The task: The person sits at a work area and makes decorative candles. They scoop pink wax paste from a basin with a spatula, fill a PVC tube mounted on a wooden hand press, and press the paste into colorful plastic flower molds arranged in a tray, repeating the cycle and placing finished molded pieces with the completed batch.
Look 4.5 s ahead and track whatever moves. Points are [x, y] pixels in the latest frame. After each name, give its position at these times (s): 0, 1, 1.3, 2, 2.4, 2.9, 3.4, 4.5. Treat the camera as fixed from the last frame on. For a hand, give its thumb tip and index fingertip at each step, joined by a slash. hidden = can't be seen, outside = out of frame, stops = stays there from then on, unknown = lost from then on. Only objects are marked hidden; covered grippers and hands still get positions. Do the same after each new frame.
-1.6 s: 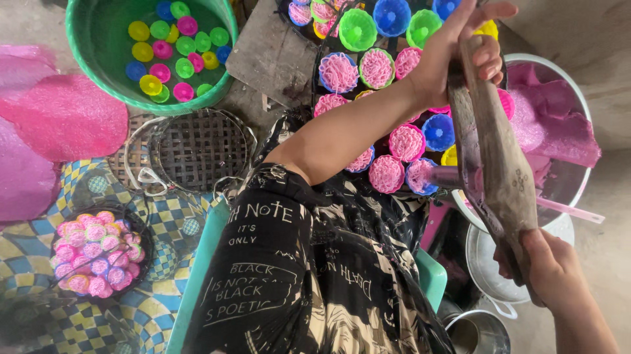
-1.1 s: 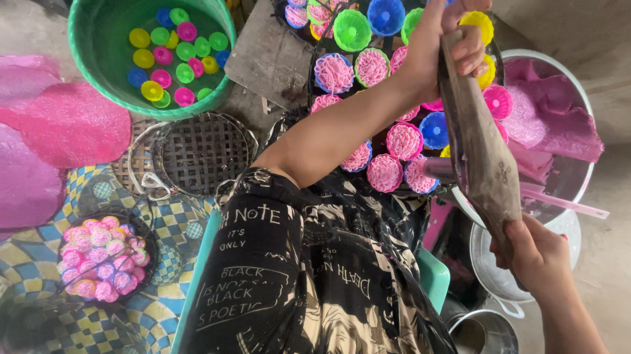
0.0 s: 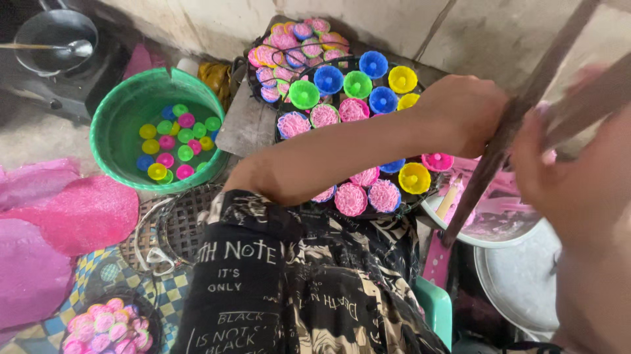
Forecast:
wooden press half with metal tube: [515, 123] [421, 83] [415, 112] [376, 79] [413, 65] [423, 66] [415, 63] [388, 122]
wooden press half with white plunger: [582, 110] [526, 178] [612, 176] [471, 124] [480, 124] [490, 126] [478, 120] [479, 174]
wooden spatula: [448, 201] [448, 201] [448, 201] hidden hidden [489, 184] [435, 184] [497, 246]
left hand: [492, 146]/[489, 130] [462, 91]/[465, 91] [445, 128]/[449, 114] [407, 103]/[407, 75] [442, 95]/[423, 74] [439, 107]/[430, 79] [438, 103]/[420, 76] [419, 161]/[423, 133]
right hand: [536, 128]/[547, 118] [544, 151]/[608, 118] outside [446, 204]/[451, 196] [429, 191]/[431, 184] [469, 179]/[459, 164] [427, 191]/[424, 175] [487, 249]/[486, 250]

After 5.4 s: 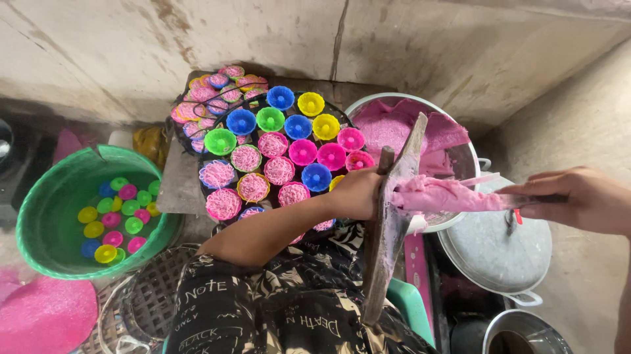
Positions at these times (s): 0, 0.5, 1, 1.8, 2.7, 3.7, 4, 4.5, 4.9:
wooden press half with metal tube: [396, 202] [398, 196] [398, 183] [398, 184] [383, 162] [323, 148] [276, 121] [260, 177] [305, 164]
wooden press half with white plunger: [376, 231] [373, 220] [379, 208] [378, 214] [372, 200] [348, 207] [355, 178] [415, 171] [361, 123]
wooden spatula: [483, 201] [495, 219] [495, 186] [494, 184] [451, 203] [417, 195] [420, 201] [364, 194] hidden
left hand: [386, 204]/[391, 189] [388, 196]/[386, 182] [391, 187]/[386, 174] [391, 188]/[386, 177] [380, 161]/[376, 151] [328, 155]/[327, 139] [316, 141]/[311, 121] [279, 193]/[287, 152] [299, 186]/[302, 167]
right hand: [525, 213]/[504, 192] [452, 204]/[431, 179] [510, 195]/[519, 179] [506, 189]/[512, 174] [455, 211]/[466, 200] [428, 212]/[437, 200] [445, 200]/[442, 181] [410, 197]/[399, 155] [350, 210]/[380, 131]

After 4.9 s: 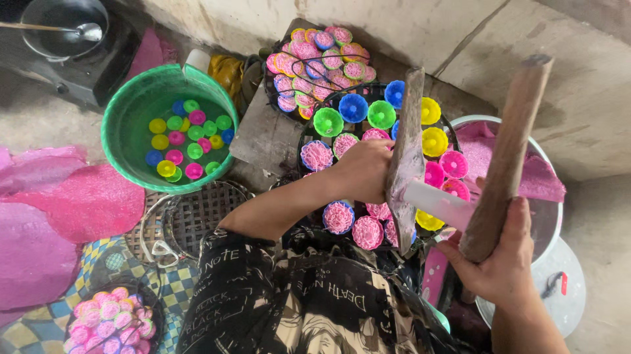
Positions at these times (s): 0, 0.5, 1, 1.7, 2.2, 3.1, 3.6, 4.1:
wooden press half with metal tube: [405, 175] [412, 171] [518, 155] [501, 213] [451, 170] [441, 173] [456, 181] [466, 204]
wooden press half with white plunger: [503, 172] [477, 180] [621, 244] [589, 240] [504, 159] [475, 166] [490, 173] [505, 200]
left hand: [390, 192]/[401, 177] [404, 185]/[401, 168] [485, 191]/[502, 159] [521, 122]/[567, 79] [432, 28]/[482, 35] [418, 38]/[446, 52] [437, 36]/[479, 52] [447, 57]/[513, 55]
right hand: [443, 243]/[529, 195] [455, 256]/[468, 184] [493, 266]/[488, 218] [506, 288]/[473, 279] [539, 223]/[473, 213] [501, 230]/[474, 217] [520, 242]/[482, 231] [547, 258]/[485, 256]

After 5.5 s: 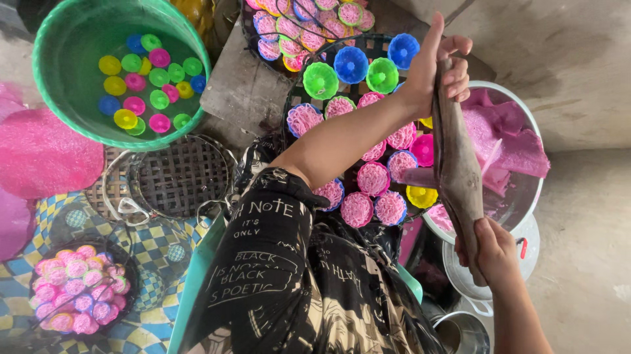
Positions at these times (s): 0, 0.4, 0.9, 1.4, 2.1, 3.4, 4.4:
wooden press half with metal tube: [442, 177] [485, 157] [481, 222] [423, 189] [340, 142] [401, 162] [428, 189]
wooden press half with white plunger: [461, 175] [507, 155] [510, 271] [537, 353] [460, 165] [482, 183] [429, 232]
wooden spatula: hidden hidden hidden [425, 196] [425, 196] [455, 238] [541, 237]
left hand: [434, 16]/[469, 50] [458, 175]/[493, 140] [453, 231]/[448, 224] [420, 201]/[423, 186] [373, 160]/[374, 132] [417, 183]/[423, 162] [428, 201]/[443, 180]
right hand: [483, 220]/[463, 230] [490, 216]/[453, 213] [479, 253]/[520, 246] [539, 311]/[553, 314] [438, 174]/[440, 170] [459, 239]/[458, 241] [561, 274]/[543, 259]

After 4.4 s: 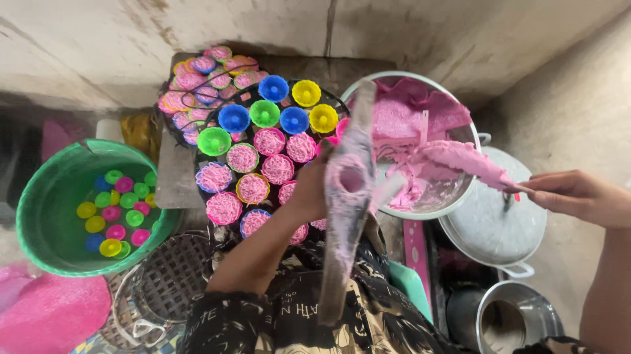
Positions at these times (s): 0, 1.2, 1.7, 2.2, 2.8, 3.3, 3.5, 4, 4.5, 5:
wooden press half with metal tube: [349, 185] [376, 166] [395, 186] [380, 154] [383, 164] [388, 169] [374, 166] [300, 122] [315, 178] [335, 175]
wooden press half with white plunger: [371, 221] [383, 220] [377, 224] [396, 206] [392, 216] [391, 227] [384, 233] [370, 196] [407, 173] [387, 159]
wooden spatula: [493, 175] [489, 173] [503, 175] [473, 157] [458, 174] [443, 168] [428, 184] [406, 193] stops
left hand: [355, 194]/[357, 171] [371, 167]/[367, 152] [384, 184]/[385, 168] [378, 156]/[374, 144] [376, 163]/[371, 143] [371, 166]/[368, 155] [366, 154]/[361, 147] [340, 150]/[340, 129] [329, 187]/[333, 149] [338, 188]/[333, 166]
right hand: [531, 200]/[513, 194] [520, 184]/[531, 161] [446, 190]/[451, 174] [483, 180]/[487, 163] [459, 188]/[473, 182] [440, 179]/[453, 169] [434, 195]/[444, 180] [432, 158]/[407, 156] [419, 210]/[407, 137] [362, 234]/[401, 185]

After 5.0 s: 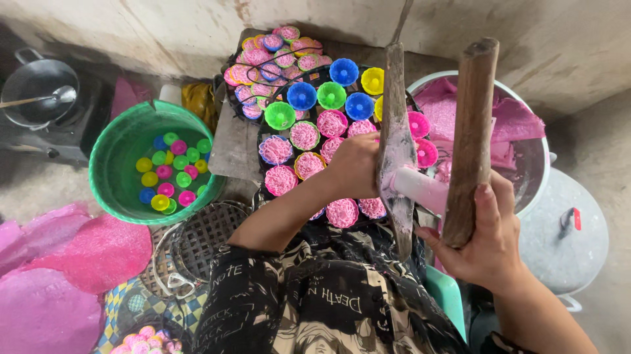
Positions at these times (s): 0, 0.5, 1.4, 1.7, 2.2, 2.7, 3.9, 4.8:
wooden press half with metal tube: [396, 167] [396, 143] [448, 184] [442, 190] [445, 183] [431, 178] [425, 148] [415, 137]
wooden press half with white plunger: [469, 157] [445, 131] [501, 171] [484, 183] [483, 175] [465, 175] [448, 132] [433, 126]
left hand: [397, 182]/[396, 158] [402, 163]/[396, 138] [402, 44]/[451, 49] [389, 58]/[425, 66] [396, 49]/[421, 67] [387, 50]/[409, 73] [362, 23]/[403, 15] [353, 20]/[394, 17]
right hand: [420, 230]/[489, 183] [444, 213]/[440, 141] [545, 230]/[486, 224] [523, 238]/[484, 228] [516, 236]/[494, 232] [485, 235]/[478, 218] [487, 169]/[471, 192] [467, 167]/[466, 183]

